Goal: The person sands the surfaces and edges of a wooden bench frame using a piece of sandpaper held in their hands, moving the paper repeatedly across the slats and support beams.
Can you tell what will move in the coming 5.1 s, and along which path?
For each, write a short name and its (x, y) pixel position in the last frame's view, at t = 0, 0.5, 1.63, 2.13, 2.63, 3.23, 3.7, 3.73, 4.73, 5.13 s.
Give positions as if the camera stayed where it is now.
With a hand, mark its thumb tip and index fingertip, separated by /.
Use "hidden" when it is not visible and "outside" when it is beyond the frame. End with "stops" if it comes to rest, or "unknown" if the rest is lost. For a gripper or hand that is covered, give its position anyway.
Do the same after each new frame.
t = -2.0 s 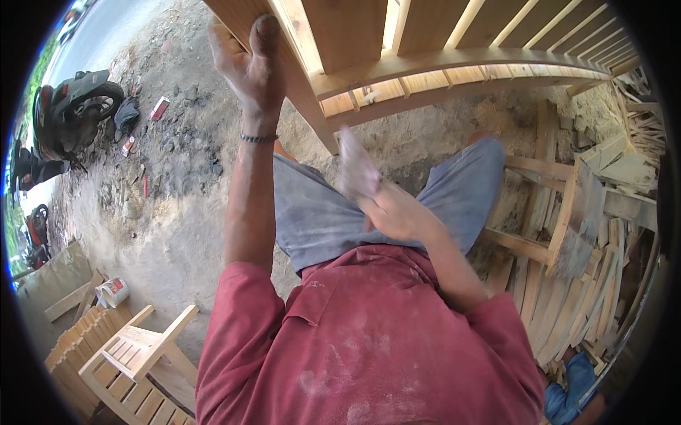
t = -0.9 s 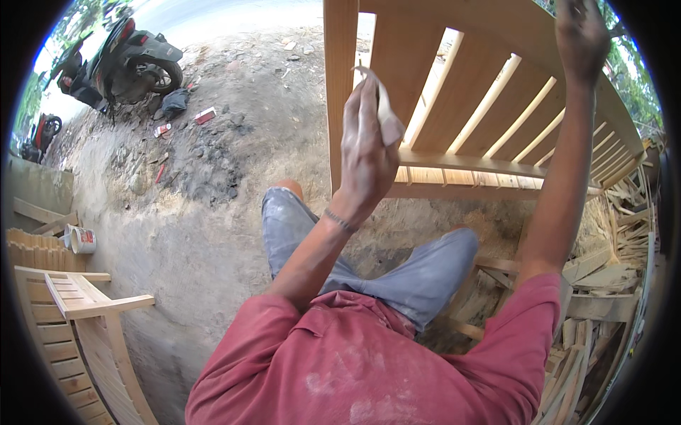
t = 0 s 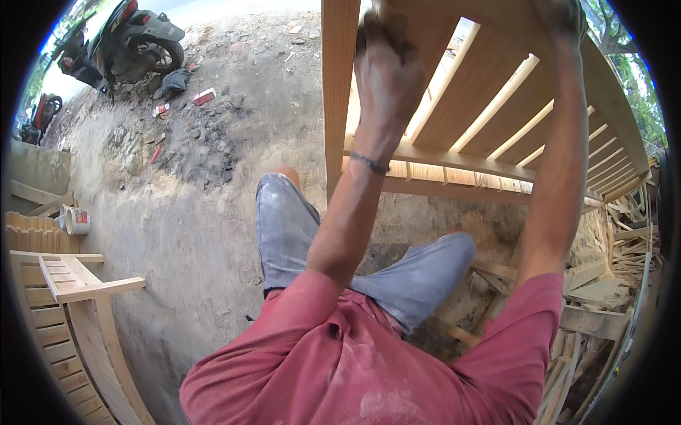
folded sheet of reddish-brown sandpaper: (389, 23) (375, 52) (361, 116) (370, 115) (367, 99) (340, 86) (353, 113) (355, 113) (349, 109) (352, 108)
left hand: (400, 40)/(390, 31) (396, 42)/(384, 32) (374, 114)/(361, 97) (376, 138)/(355, 110) (379, 122)/(373, 100) (358, 102)/(346, 84) (370, 115)/(346, 89) (372, 121)/(349, 95) (361, 120)/(344, 96) (363, 121)/(347, 96)

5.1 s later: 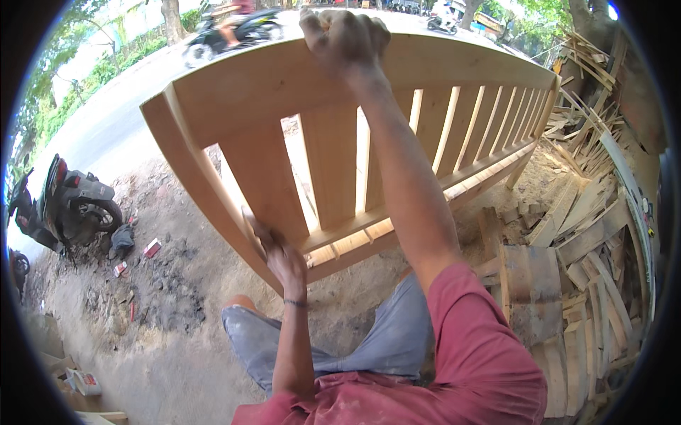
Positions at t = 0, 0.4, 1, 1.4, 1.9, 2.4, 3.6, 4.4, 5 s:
folded sheet of reddish-brown sandpaper: (259, 226) (261, 225) (262, 234) (243, 210) (257, 231) (257, 210) (252, 191) (268, 226) (313, 240)
left hand: (271, 233)/(251, 218) (273, 231)/(258, 219) (266, 236)/(252, 218) (253, 215)/(237, 200) (267, 237)/(263, 228) (262, 202)/(251, 187) (264, 185)/(242, 180) (277, 225)/(272, 214) (318, 262)/(313, 236)
right hand: (306, 17)/(323, 37) (306, 18)/(323, 32) (302, 19)/(315, 37) (305, 23)/(316, 39) (310, 9)/(326, 29) (320, 1)/(339, 23) (322, 2)/(344, 14) (315, 12)/(335, 26) (372, 197)/(346, 160)

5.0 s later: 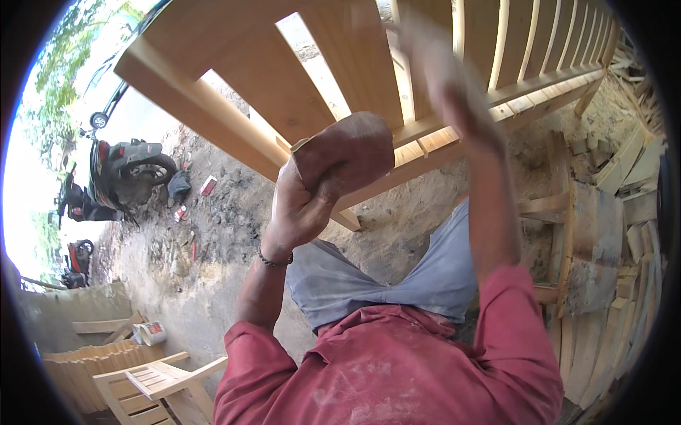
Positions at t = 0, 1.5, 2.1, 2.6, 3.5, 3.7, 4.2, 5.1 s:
folded sheet of reddish-brown sandpaper: (347, 152) (425, 167) (427, 165) (430, 163) stops
left hand: (353, 180)/(347, 147) (330, 162)/(309, 148) (344, 169)/(301, 151) (343, 191)/(312, 162) (383, 175)/(370, 149) (392, 182)/(378, 158) (392, 183)/(376, 156) (389, 80)/(328, 64)
right hand: (407, 91)/(374, 47) (429, 170)/(424, 174) (431, 166)/(425, 167) (438, 165)/(431, 165) stops

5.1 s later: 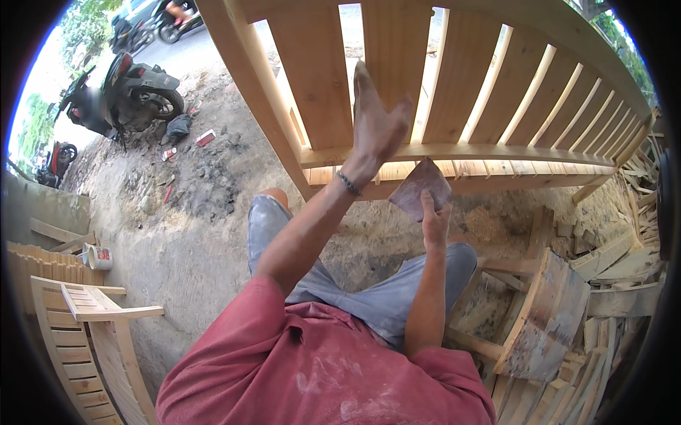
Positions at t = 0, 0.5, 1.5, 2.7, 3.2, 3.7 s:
folded sheet of reddish-brown sandpaper: (420, 189) (418, 185) (427, 195) (431, 85) (440, 25) (448, 47)
left hand: (407, 95)/(359, 64) (392, 83)/(367, 42) (331, 113)/(344, 97) (356, 20)/(372, 7) outside outside
right hand: (425, 192)/(421, 190) (419, 188)/(415, 190) (420, 204)/(420, 199) (420, 109)/(425, 75) (430, 40)/(432, 16) (436, 55)/(441, 22)

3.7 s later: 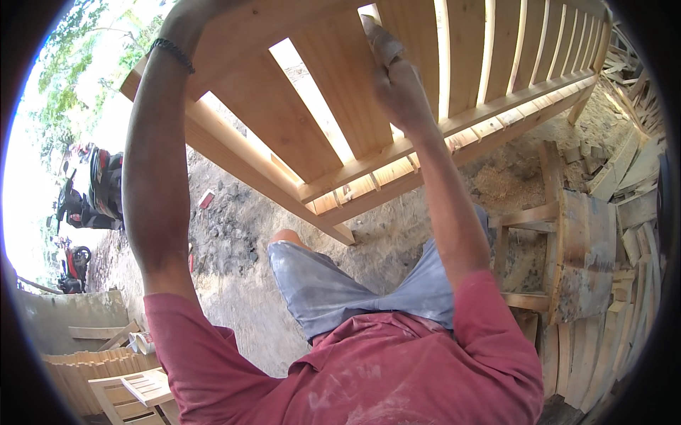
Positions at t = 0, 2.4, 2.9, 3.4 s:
folded sheet of reddish-brown sandpaper: (382, 40) (400, 100) (399, 104) (400, 106)
right hand: (373, 54)/(363, 18) (397, 129)/(387, 120) (382, 127)/(384, 115) (384, 109)/(386, 102)

